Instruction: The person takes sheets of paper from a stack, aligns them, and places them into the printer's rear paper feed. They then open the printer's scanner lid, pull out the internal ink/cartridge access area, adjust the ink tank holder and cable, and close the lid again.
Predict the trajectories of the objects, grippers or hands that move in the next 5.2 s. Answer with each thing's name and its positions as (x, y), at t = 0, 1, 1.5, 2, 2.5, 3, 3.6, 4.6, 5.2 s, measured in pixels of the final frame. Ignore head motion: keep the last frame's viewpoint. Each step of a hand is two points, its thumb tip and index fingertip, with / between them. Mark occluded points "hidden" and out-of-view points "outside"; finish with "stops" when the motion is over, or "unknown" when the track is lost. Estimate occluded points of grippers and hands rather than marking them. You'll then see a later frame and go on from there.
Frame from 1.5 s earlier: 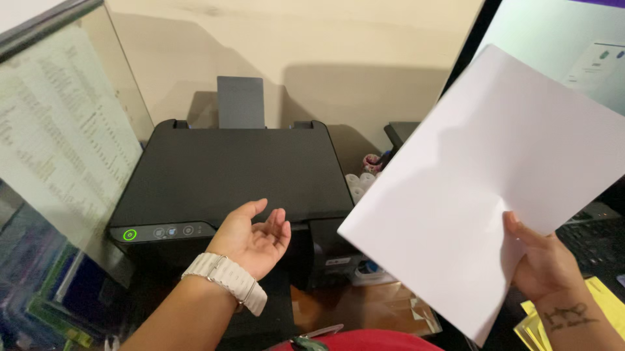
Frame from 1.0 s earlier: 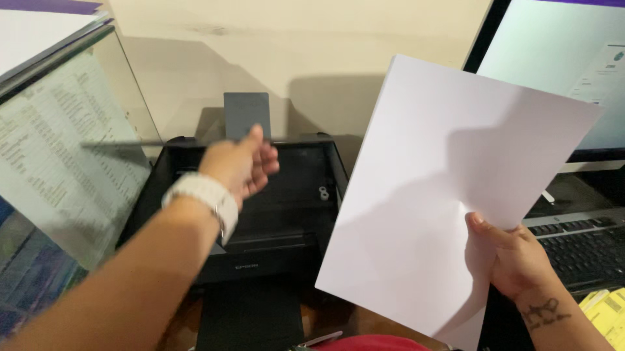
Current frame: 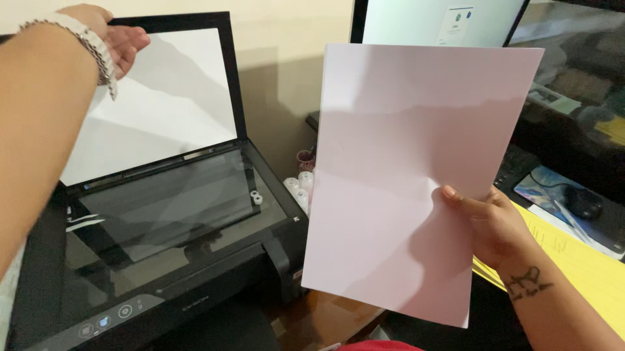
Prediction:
stack of white paper: (415, 180) (132, 35) (118, 73) (150, 106) (147, 105) (132, 111) stops
black scanner lid with white backing: (146, 102) (171, 218) (166, 211) stops
black Epson printer: (166, 253) (166, 253) (166, 253) (166, 253) (166, 253) (166, 253) (183, 243) (166, 248) (179, 247)
left hand: (101, 13)/(130, 31) (201, 243)/(225, 249) (199, 237)/(224, 246) (204, 238)/(234, 249) (137, 182)/(146, 187) (76, 190)/(59, 186) (84, 187)/(79, 191) (67, 341)/outside (83, 323)/outside
right hand: (449, 188)/(443, 184) (171, 46)/(179, 37) (152, 80)/(172, 76) (179, 126)/(183, 120) (201, 131)/(205, 126) (198, 150)/(205, 145) (203, 157)/(216, 149) (287, 211)/(287, 208) (360, 203)/(362, 193)

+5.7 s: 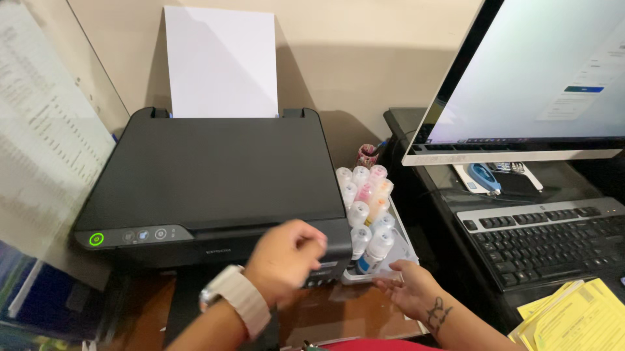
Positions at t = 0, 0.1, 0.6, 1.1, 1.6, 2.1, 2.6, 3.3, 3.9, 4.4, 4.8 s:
black Epson printer: (220, 203) (220, 203) (220, 203) (220, 203) (216, 199) (217, 201) (211, 202) (203, 206) stops
clear plastic tub of ink bottles: (374, 229) (375, 229) (373, 228) (367, 254) stops
left hand: (322, 244)/(322, 243) (299, 237)/(302, 238) (273, 263)/(276, 262) (153, 239)/(95, 258) (110, 215)/(83, 255) (117, 219)/(74, 257) (117, 223)/(56, 250) (235, 229)/(236, 217) (214, 241)/(218, 213) (211, 236)/(215, 213) (205, 236)/(214, 212)
right hand: (395, 266)/(390, 269) (395, 265)/(390, 268) (389, 269)/(385, 270) (364, 230)/(368, 215) (269, 260)/(292, 195) (288, 258)/(295, 196) (289, 258)/(294, 197) (288, 262)/(294, 198) (314, 216)/(335, 211) (320, 168)/(317, 187) (310, 175)/(343, 184)

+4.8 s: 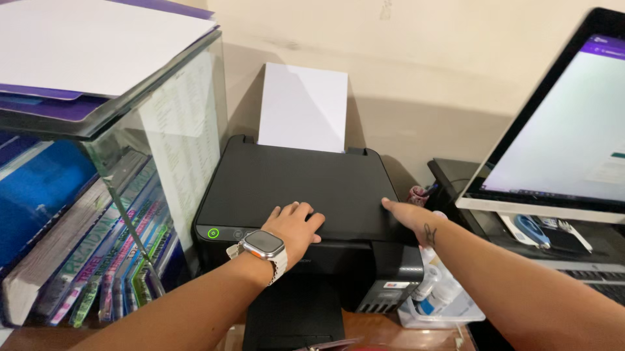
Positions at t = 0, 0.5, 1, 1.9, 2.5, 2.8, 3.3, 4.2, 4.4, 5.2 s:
black scanner lid with white backing: (301, 188) (301, 188) (298, 182) (314, 94) (315, 94) (312, 89) (319, 90) stops
left hand: (314, 238)/(319, 220) (306, 240)/(319, 217) (313, 218)/(323, 200) (325, 40)/(321, 39) (310, 77)/(321, 41) (289, 78)/(311, 50) (339, 194)/(328, 170) (309, 242)/(308, 257) (305, 232)/(298, 268) (311, 236)/(301, 251)
right hand: (385, 201)/(408, 213) (385, 197)/(408, 214) (391, 189)/(388, 214) (416, 249)/(402, 224) (415, 248)/(400, 219) (411, 248)/(396, 221) (402, 236)/(395, 222) (404, 220)/(407, 228) (404, 219)/(408, 226) (405, 216)/(409, 222)

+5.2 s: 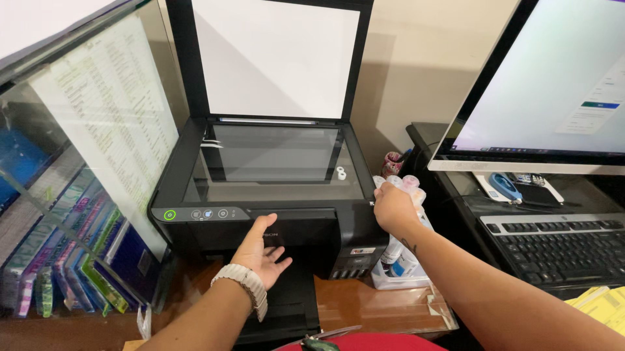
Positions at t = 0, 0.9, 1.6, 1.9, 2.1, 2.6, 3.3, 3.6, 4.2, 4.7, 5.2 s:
black printer front cover: (273, 236) (266, 266) stops
left hand: (273, 218)/(270, 232) (238, 211)/(245, 228) (207, 152)/(223, 171) (199, 153)/(224, 173) (201, 154)/(225, 171) (214, 174)/(230, 211) (233, 235)/(238, 249) (223, 248)/(230, 253) (226, 262)/(204, 243) (233, 283)/(207, 243) (232, 319)/(231, 297)
right hand: (377, 190)/(382, 197) (379, 190)/(384, 196) (386, 170)/(386, 182) (383, 168)/(387, 181) (382, 172)/(387, 184) (389, 179)/(388, 186) (393, 182)/(389, 193) (395, 182)/(391, 193) (358, 250)/(374, 227) (334, 271)/(352, 235) (289, 322)/(291, 289)

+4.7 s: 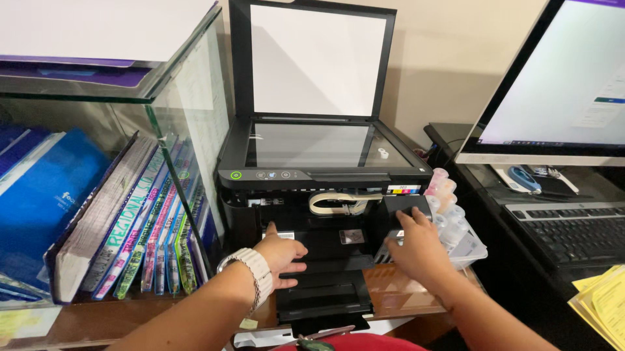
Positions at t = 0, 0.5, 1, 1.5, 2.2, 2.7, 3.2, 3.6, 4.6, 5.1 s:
left hand: (303, 254)/(269, 225) (294, 293)/(287, 275) (292, 292)/(287, 258) (285, 300)/(277, 259) (290, 286)/(278, 258) (280, 295)/(273, 256) (274, 289)/(268, 272) (289, 302)/(279, 306) (289, 339)/(282, 326) (292, 308)/(282, 308)
right hand: (388, 241)/(401, 210) (346, 292)/(343, 265) (349, 289)/(344, 255) (350, 288)/(341, 256) (345, 291)/(344, 247) (346, 287)/(345, 250) (362, 281)/(362, 269) (365, 289)/(359, 292) (368, 311)/(370, 319) (364, 288)/(371, 279)

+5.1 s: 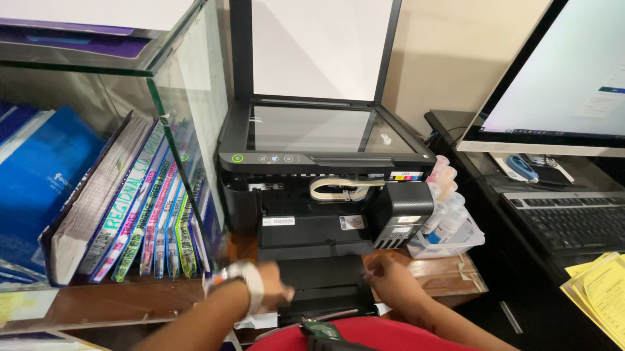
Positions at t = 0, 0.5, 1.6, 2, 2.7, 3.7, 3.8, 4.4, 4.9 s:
left hand: (294, 295)/(283, 295) (318, 185)/(316, 192) (317, 188)/(301, 192) (308, 191)/(305, 206) (287, 234)/(267, 229) (302, 273)/(282, 244) (302, 275)/(284, 244) (297, 265)/(285, 244) (309, 249)/(303, 242)
right hand: (366, 276)/(373, 268) (374, 294)/(375, 282) (376, 269)/(373, 261) (375, 269)/(371, 260) (322, 244)/(326, 216) (335, 278)/(332, 238) (335, 279)/(332, 239) (337, 280)/(337, 237) (347, 275)/(350, 238)

